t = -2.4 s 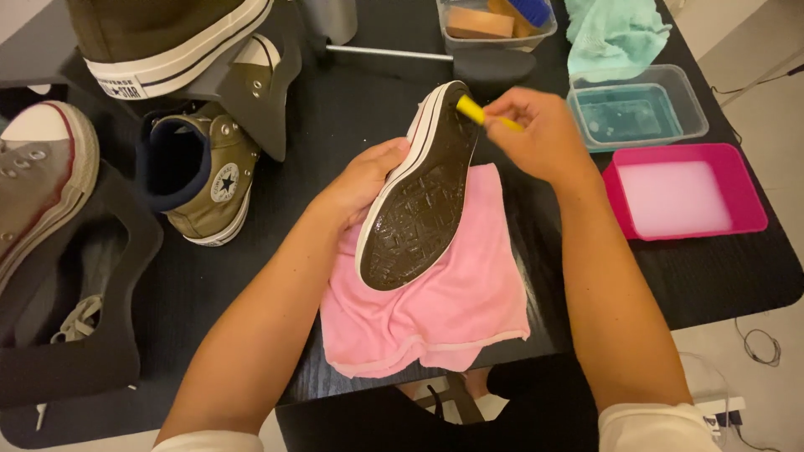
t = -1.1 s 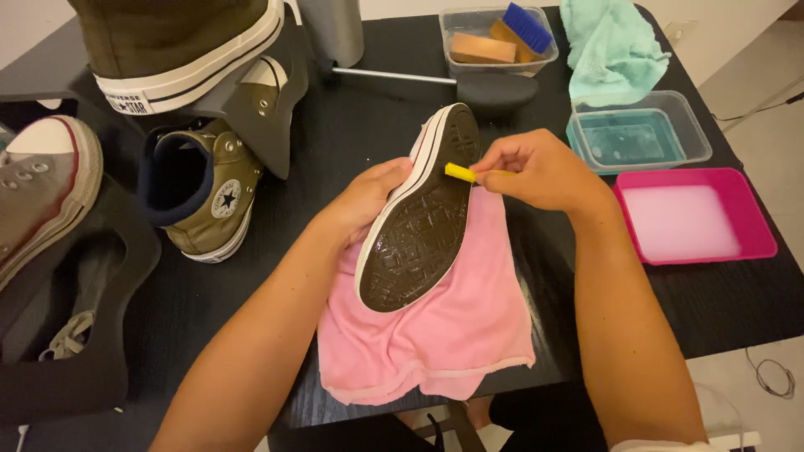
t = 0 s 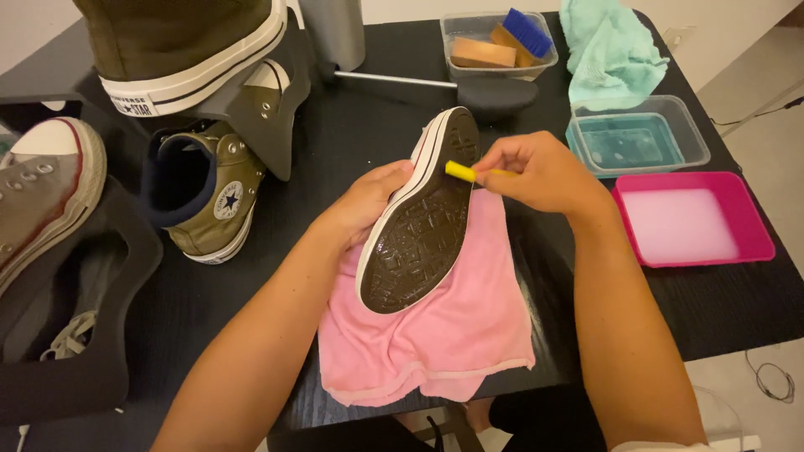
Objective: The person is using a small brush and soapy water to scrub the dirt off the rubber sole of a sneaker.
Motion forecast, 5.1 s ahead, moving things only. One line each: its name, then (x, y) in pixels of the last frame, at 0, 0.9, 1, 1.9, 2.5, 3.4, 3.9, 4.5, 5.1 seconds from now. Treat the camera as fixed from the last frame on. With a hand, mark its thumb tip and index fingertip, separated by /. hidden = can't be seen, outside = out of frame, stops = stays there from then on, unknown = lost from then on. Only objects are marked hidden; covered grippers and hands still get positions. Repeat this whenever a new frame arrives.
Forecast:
sneaker with dark brown sole and white rim: (418, 218) (418, 219) (419, 218) (423, 218) (423, 213) (403, 202) (351, 172) (310, 198) (446, 197)
small yellow brush: (477, 175) (477, 183) (473, 196) (480, 200) (484, 165) (619, 141) (628, 156) (635, 160) (675, 174)
left hand: (418, 167)/(421, 165) (420, 168)/(419, 165) (420, 168)/(420, 165) (422, 167)/(422, 163) (418, 168)/(419, 164) (388, 160)/(393, 150) (283, 140)/(320, 107) (147, 118)/(224, 93) (295, 84)/(360, 123)
right hand: (482, 179)/(473, 169) (486, 189)/(479, 182) (481, 202)/(475, 196) (484, 203)/(477, 201) (488, 179)/(476, 165) (614, 150)/(617, 135) (635, 170)/(636, 159) (646, 177)/(640, 167) (683, 186)/(674, 172)

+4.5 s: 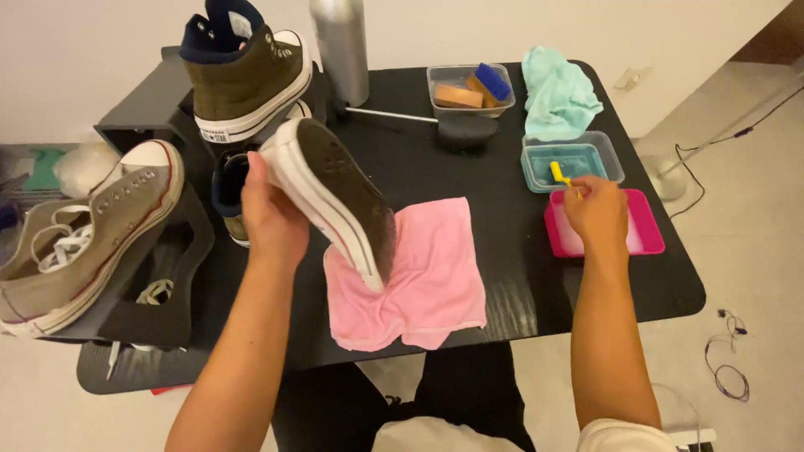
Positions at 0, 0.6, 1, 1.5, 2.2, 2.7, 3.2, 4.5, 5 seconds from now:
sneaker with dark brown sole and white rim: (334, 201) (406, 198) (402, 199) (376, 192) (369, 166) (357, 162) (357, 147) stops
small yellow brush: (569, 183) (592, 194) (595, 194) (590, 184) (578, 144) (422, 144) (409, 143) (411, 160) (414, 165)
left hand: (252, 154)/(289, 140) (341, 149)/(365, 163) (342, 160)/(365, 164) (338, 171)/(329, 129) (312, 96)/(363, 103) (252, 83)/(331, 103) (246, 72)/(340, 86) (249, 67)/(351, 79) (250, 69)/(354, 79)
right hand: (577, 196)/(573, 189) (596, 202)/(592, 192) (600, 204)/(596, 192) (600, 197)/(599, 184) (585, 165)/(584, 150) (438, 157)/(421, 146) (421, 151)/(398, 134) (402, 169)/(400, 174) (404, 171)/(403, 176)

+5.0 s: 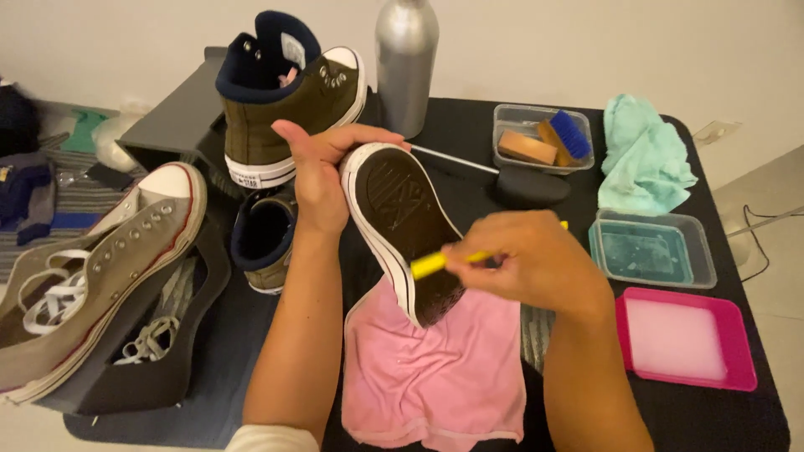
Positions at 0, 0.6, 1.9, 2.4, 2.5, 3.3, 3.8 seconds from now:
sneaker with dark brown sole and white rim: (402, 231) (413, 235) (420, 236) (419, 240) (420, 241) (436, 244) (442, 251)
small yellow brush: (467, 257) (465, 249) (478, 242) (490, 229) (496, 250) (514, 209) (539, 208)
left hand: (281, 129)/(410, 141) (295, 136)/(424, 148) (309, 131)/(433, 150) (295, 139)/(432, 156) (294, 130)/(426, 150) (316, 132)/(435, 162) (334, 141)/(448, 164)
right hand: (453, 262)/(451, 270) (450, 257)/(444, 260) (466, 250)/(458, 248) (481, 236)/(475, 238) (485, 250)/(480, 254) (496, 212)/(494, 198) (519, 210)/(520, 194)

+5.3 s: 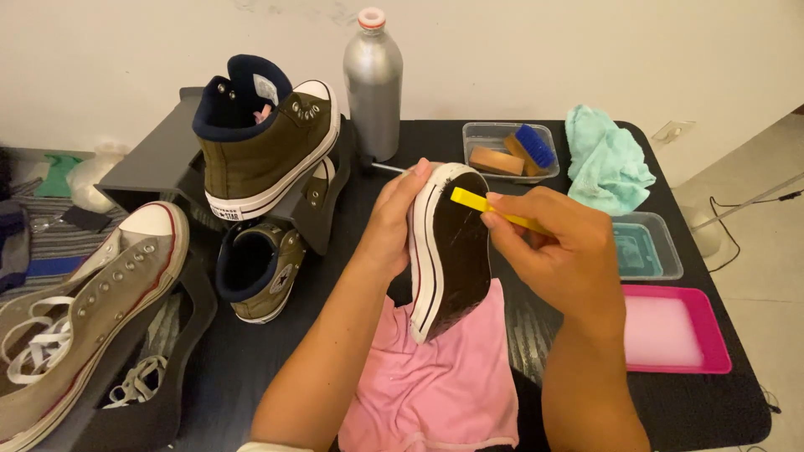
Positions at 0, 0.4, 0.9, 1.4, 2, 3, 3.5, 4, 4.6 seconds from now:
sneaker with dark brown sole and white rim: (448, 251) (441, 243) (437, 248) (436, 249) (423, 243) (463, 255) stops
small yellow brush: (502, 212) (498, 230) (487, 265) (495, 315) (485, 316) (658, 350) (639, 348) (652, 364) (659, 370)
left hand: (426, 162)/(451, 163) (405, 152)/(438, 158) (400, 163)/(441, 162) (398, 165)/(447, 176) (377, 157)/(434, 172) (421, 187)/(478, 197) (420, 187)/(476, 200) (413, 182)/(466, 192) (412, 179)/(466, 194)
right hand: (489, 214)/(490, 202) (491, 231)/(475, 224) (477, 268)/(466, 263) (478, 320)/(475, 316) (472, 313)/(471, 309) (660, 364)/(656, 346) (649, 363)/(643, 348) (651, 376)/(655, 357) (651, 380)/(657, 361)

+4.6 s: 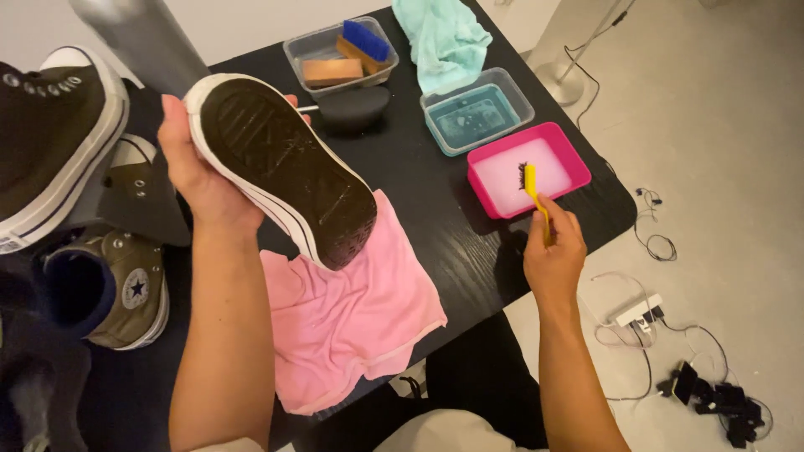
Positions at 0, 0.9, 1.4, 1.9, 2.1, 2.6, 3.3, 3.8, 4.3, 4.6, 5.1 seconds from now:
sneaker with dark brown sole and white rim: (283, 169) (281, 180) (267, 170) (268, 171) (269, 171) (281, 176) (287, 177) (292, 176) (291, 182) (291, 181) (282, 180)
small yellow brush: (540, 205) (334, 141) (306, 156) (327, 170) (308, 156) (285, 132) (345, 170) (330, 156) (333, 105) (344, 95) (355, 143)
left hand: (169, 104)/(258, 101) (183, 93)/(246, 99) (168, 85)/(224, 99) (161, 78)/(221, 96) (164, 79)/(220, 103) (181, 80)/(237, 96) (185, 82)/(242, 102) (196, 85)/(237, 108) (199, 86)/(235, 123) (188, 86)/(253, 103) (178, 85)/(238, 109)
right hand: (537, 217)/(536, 198) (342, 148)/(321, 118) (288, 163)/(286, 166) (317, 182)/(307, 179) (303, 162)/(291, 162) (282, 143)/(275, 136) (329, 181)/(321, 181) (315, 170)/(302, 161) (318, 109)/(310, 98) (326, 108)/(318, 99) (334, 153)/(329, 145)

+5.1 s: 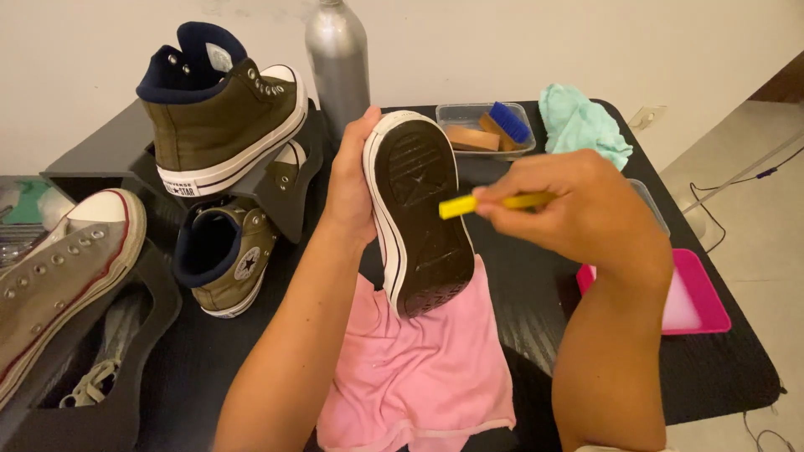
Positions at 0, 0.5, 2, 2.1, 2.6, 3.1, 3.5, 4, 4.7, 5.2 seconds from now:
sneaker with dark brown sole and white rim: (418, 213) (417, 212) (413, 210) (413, 210) (412, 209) (411, 210) (387, 223) (365, 245) (395, 267) (413, 296)
small yellow brush: (505, 202) (497, 206) (495, 208) (490, 221) (489, 211) (489, 199) (451, 220) (414, 245) (435, 233) (431, 253)
left hand: (374, 111)/(410, 143) (373, 111)/(411, 141) (365, 105)/(397, 138) (364, 106)/(397, 139) (361, 106)/(398, 135) (359, 107)/(391, 136) (304, 137)/(387, 150) (260, 209)/(333, 178) (319, 208)/(361, 203) (368, 220)/(385, 242)
right hand: (481, 205)/(478, 197) (477, 215)/(473, 206) (477, 220)/(469, 212) (474, 233)/(467, 225) (471, 222)/(465, 214) (468, 214)/(461, 201) (434, 232)/(427, 222) (405, 253)/(388, 247) (438, 237)/(430, 231) (436, 257)/(426, 252)

